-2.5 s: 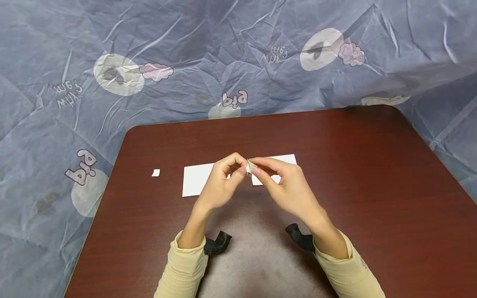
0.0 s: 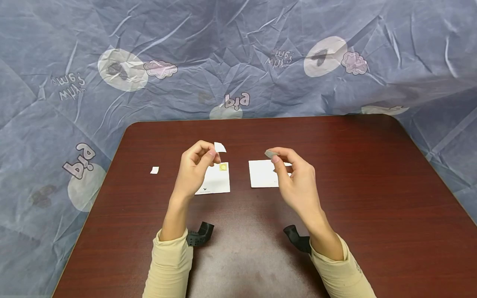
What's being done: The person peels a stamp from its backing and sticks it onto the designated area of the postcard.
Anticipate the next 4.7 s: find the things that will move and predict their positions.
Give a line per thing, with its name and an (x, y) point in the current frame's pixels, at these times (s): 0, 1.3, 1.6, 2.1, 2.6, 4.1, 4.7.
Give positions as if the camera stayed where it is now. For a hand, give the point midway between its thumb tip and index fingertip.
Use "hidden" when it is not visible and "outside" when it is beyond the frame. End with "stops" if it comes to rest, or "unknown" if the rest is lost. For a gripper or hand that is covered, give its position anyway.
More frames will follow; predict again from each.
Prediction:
green postage stamp: (270, 154) (262, 161) (260, 161) (260, 162) (260, 163) (252, 169) (254, 167)
white stamp backing paper: (220, 147) (165, 139) (155, 146) (146, 155) hidden (146, 172) (146, 172)
left hand: (221, 153) (174, 144) (164, 150) (154, 158) (149, 163) (252, 170) (253, 169)
right hand: (276, 155) (268, 161) (266, 162) (265, 162) (265, 162) (259, 167) (259, 165)

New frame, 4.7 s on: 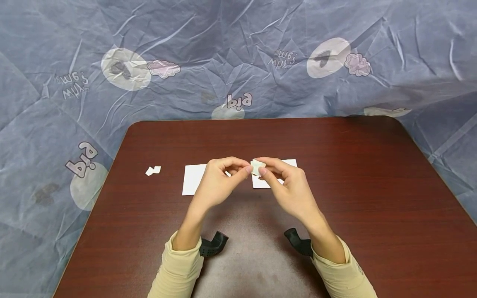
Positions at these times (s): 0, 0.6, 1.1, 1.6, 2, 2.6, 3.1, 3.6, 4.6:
green postage stamp: (257, 168) (257, 165) (258, 163) (256, 162) (263, 182) (252, 180) (259, 178) (279, 160) (289, 153)
left hand: (256, 170) (257, 167) (257, 167) (258, 172) (262, 181) (261, 172) (267, 166) (280, 171) (276, 194)
right hand: (263, 166) (266, 166) (269, 163) (269, 157) (263, 168) (261, 176) (267, 176) (287, 162) (296, 154)

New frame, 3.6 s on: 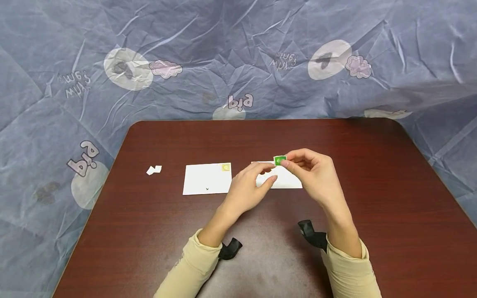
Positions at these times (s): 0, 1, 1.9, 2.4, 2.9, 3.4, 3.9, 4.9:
green postage stamp: (280, 161) (290, 154) (289, 163) stops
left hand: (281, 172) (277, 194) unknown
right hand: (288, 163) (297, 155) (297, 162) (298, 166) (297, 167) (297, 168) (297, 168) (301, 158)

